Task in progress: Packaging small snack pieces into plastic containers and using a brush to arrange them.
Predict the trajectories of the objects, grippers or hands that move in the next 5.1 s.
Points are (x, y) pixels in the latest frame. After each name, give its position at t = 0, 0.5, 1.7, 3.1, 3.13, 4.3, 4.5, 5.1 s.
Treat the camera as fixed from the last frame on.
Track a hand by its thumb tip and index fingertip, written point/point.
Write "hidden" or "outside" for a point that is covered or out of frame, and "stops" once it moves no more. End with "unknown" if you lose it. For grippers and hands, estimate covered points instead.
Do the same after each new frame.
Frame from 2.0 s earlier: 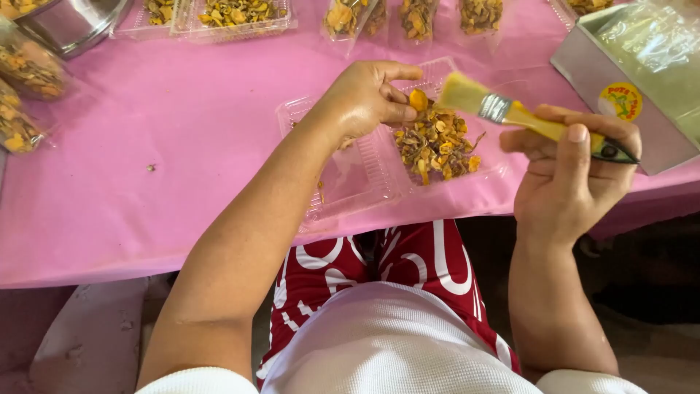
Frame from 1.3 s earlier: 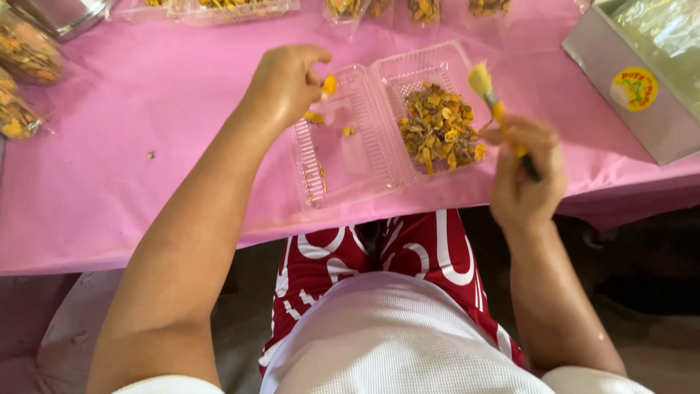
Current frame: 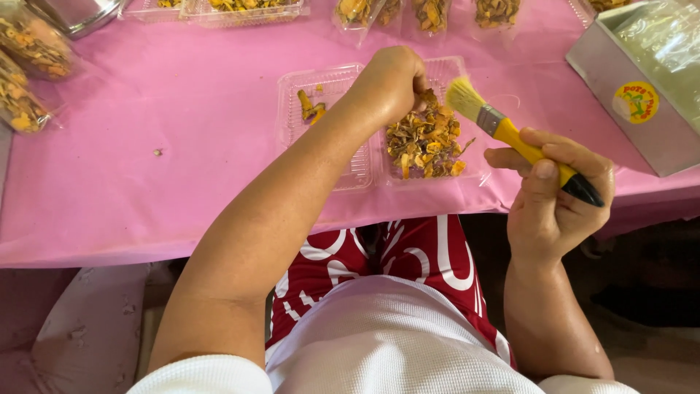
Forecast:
yellow-handled paintbrush: (520, 140) (502, 127) (577, 154) (522, 134) (522, 138) (609, 143) (608, 150) (527, 121)
left hand: (415, 105)/(422, 112) (423, 107)/(430, 102) (388, 144)/(408, 148) (410, 93)/(425, 54) (408, 90)/(422, 51) (422, 100)/(432, 106) (428, 104)/(434, 106) (441, 99)/(439, 109)
right hand: (548, 161)/(549, 150) (526, 133)/(526, 130) (621, 161)/(616, 156) (556, 131)/(553, 131) (562, 129)/(560, 129) (665, 151)/(674, 150) (663, 157)/(660, 156) (555, 131)/(553, 127)

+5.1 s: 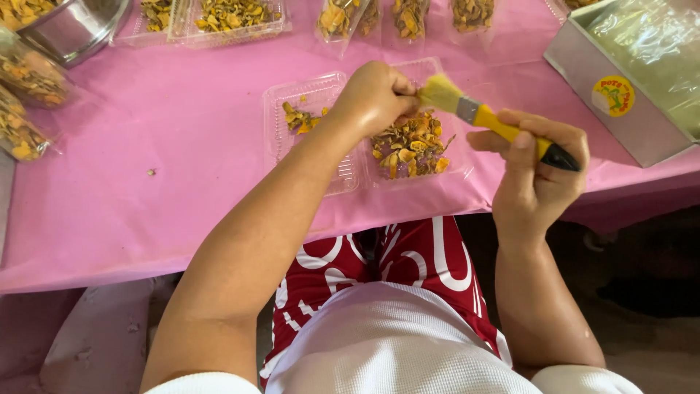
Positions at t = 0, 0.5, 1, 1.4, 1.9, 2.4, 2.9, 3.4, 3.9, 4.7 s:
yellow-handled paintbrush: (498, 124) (529, 120) (542, 139) (544, 141) (494, 128) (511, 104) (501, 114) (555, 125) (573, 139) (578, 144)
thin brownish dried slice: (419, 96) (344, 90) hidden hidden hidden hidden hidden hidden hidden hidden
orange dried slice: hidden hidden hidden hidden (399, 108) (404, 95) (405, 98) (296, 108) hidden hidden
left hand: (421, 105)/(420, 115) (345, 92)/(350, 99) (391, 104)/(396, 123) (398, 114)/(408, 121) (391, 108)/(394, 107) (394, 93)/(400, 94) (399, 93)/(402, 96) (261, 111)/(277, 112) (383, 160)/(404, 146) (400, 125)/(402, 140)
right hand: (524, 132)/(523, 128) (561, 124)/(561, 121) (574, 146)/(580, 142) (578, 147)/(576, 143) (514, 130)/(514, 129) (558, 104)/(559, 105) (546, 106)/(545, 108) (599, 122)/(612, 124) (620, 141)/(623, 142) (630, 145)/(640, 145)

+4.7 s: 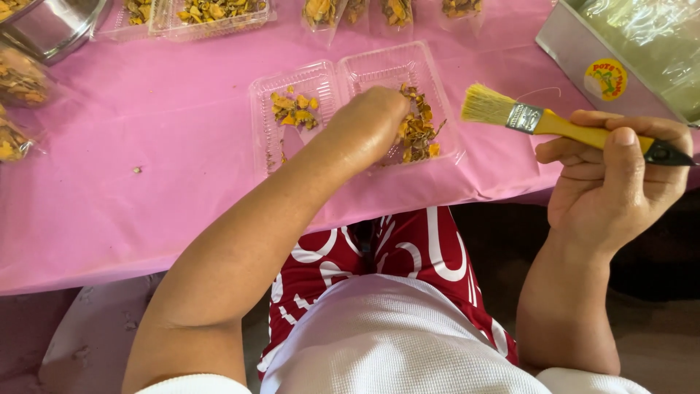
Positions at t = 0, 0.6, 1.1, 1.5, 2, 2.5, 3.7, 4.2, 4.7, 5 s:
yellow-handled paintbrush: (571, 130) (531, 134) (481, 126) (468, 136) (522, 133) (535, 136) (480, 143) (509, 119) (505, 124) (504, 127)
pale orange dried slice: hidden (397, 99) (399, 85) (397, 80) (304, 89) hidden hidden hidden hidden hidden
yellow-brown dried slice: hidden hidden hidden hidden hidden hidden (399, 101) (403, 94) (407, 88) (383, 83)
left hand: (392, 116)/(393, 131) (397, 116)/(407, 97) (395, 96)/(395, 74) (393, 86)/(393, 63) (296, 87)/(304, 78) (372, 103)/(374, 122) (380, 103)/(397, 66) (403, 96)/(399, 60) (399, 86)/(407, 42) (375, 81)/(385, 52)
right hand: (624, 130)/(634, 129) (571, 133)/(577, 129) (509, 121)/(514, 119) (488, 126)/(487, 124) (552, 125)/(553, 127) (566, 133)/(564, 132) (498, 136)/(497, 136) (542, 131)/(543, 118) (550, 115)/(552, 118) (546, 125)/(547, 120)

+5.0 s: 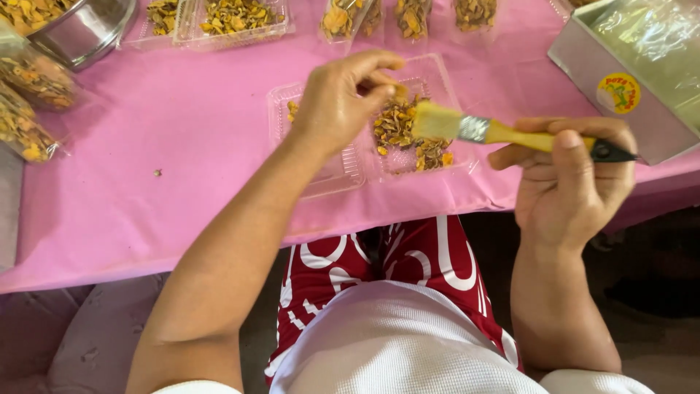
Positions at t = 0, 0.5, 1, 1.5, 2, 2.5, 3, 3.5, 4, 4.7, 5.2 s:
yellow-handled paintbrush: (518, 136) (550, 140) (553, 146) (539, 143) (506, 125) (531, 127) (550, 141) (529, 141) (507, 128) (536, 133) (558, 137)
small yellow dried slice: hidden hidden hidden hidden (404, 105) (321, 98) (310, 93) (310, 93) hidden hidden hidden
small pale dried slice: hidden hidden hidden hidden hidden hidden hidden hidden (409, 99) (372, 88) hidden
left hand: (391, 90)/(401, 63) (301, 106)/(310, 113) (385, 125)/(400, 115) (383, 103)/(396, 116) (394, 108)/(395, 117) (309, 98)/(314, 105) (400, 142)/(405, 145) (382, 127)/(401, 134) (400, 98)/(411, 74) (368, 86)/(372, 66) (367, 101)/(354, 115)
right hand: (560, 135)/(561, 130) (587, 136)/(591, 136) (592, 143)/(588, 142) (576, 141)/(572, 139) (528, 119)/(534, 119) (557, 121)/(562, 122) (581, 137)/(581, 136) (557, 137)/(556, 135) (532, 123)/(532, 122) (566, 126)/(568, 121) (595, 134)/(597, 136)

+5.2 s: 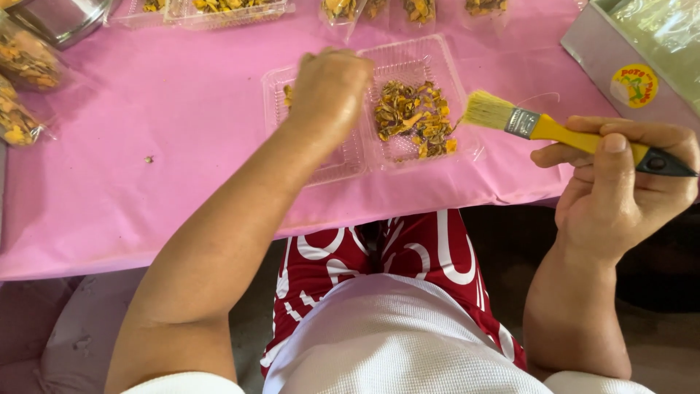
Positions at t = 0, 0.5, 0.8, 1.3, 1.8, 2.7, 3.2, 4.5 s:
yellow-handled paintbrush: (571, 135) (571, 147) (573, 143) (513, 135) (533, 75) (586, 93) (575, 108) (549, 132)
small orange dried slice: hidden hidden hidden hidden (420, 71) (316, 77) hidden hidden
left hand: (370, 90)/(356, 106) (375, 119)/(398, 129) (380, 120)/(400, 123) (409, 111)/(405, 129) (415, 74)/(420, 78) (296, 72)/(301, 83) (385, 84)/(390, 102) (392, 111)/(403, 120)
right hand: (611, 133)/(612, 134) (610, 141)/(605, 144) (610, 140)/(609, 141) (535, 129)/(535, 131) (568, 72)/(569, 70) (644, 95)/(643, 100) (627, 109)/(632, 114) (592, 134)/(595, 133)

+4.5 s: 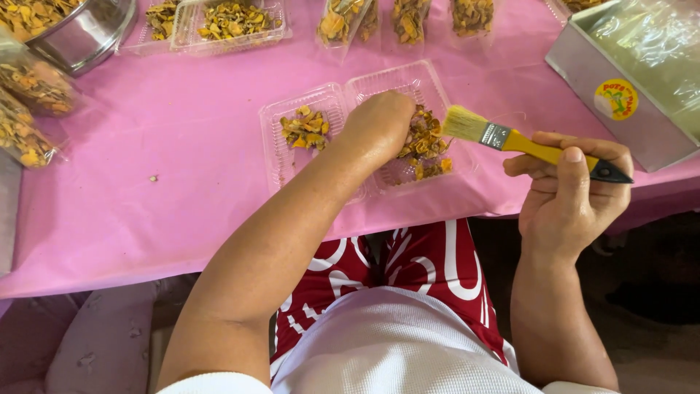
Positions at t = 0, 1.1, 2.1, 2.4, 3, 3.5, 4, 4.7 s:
yellow-handled paintbrush: (533, 148) (544, 149) (490, 179) (499, 176) (506, 170) (506, 171) (492, 145) (495, 137)
left hand: (385, 130)/(396, 137) (438, 150)/(430, 143) (400, 126)/(406, 136) (407, 135)/(413, 136) (398, 132)/(433, 128) (378, 129)/(401, 128) (393, 118)/(423, 115) (394, 112)/(410, 99)
right hand: (572, 150)/(576, 148) (584, 153)/(586, 150) (506, 185)/(501, 183) (515, 181)/(511, 178) (521, 175)/(518, 174) (520, 175)/(517, 175) (515, 157)/(518, 151) (521, 146)/(521, 137)

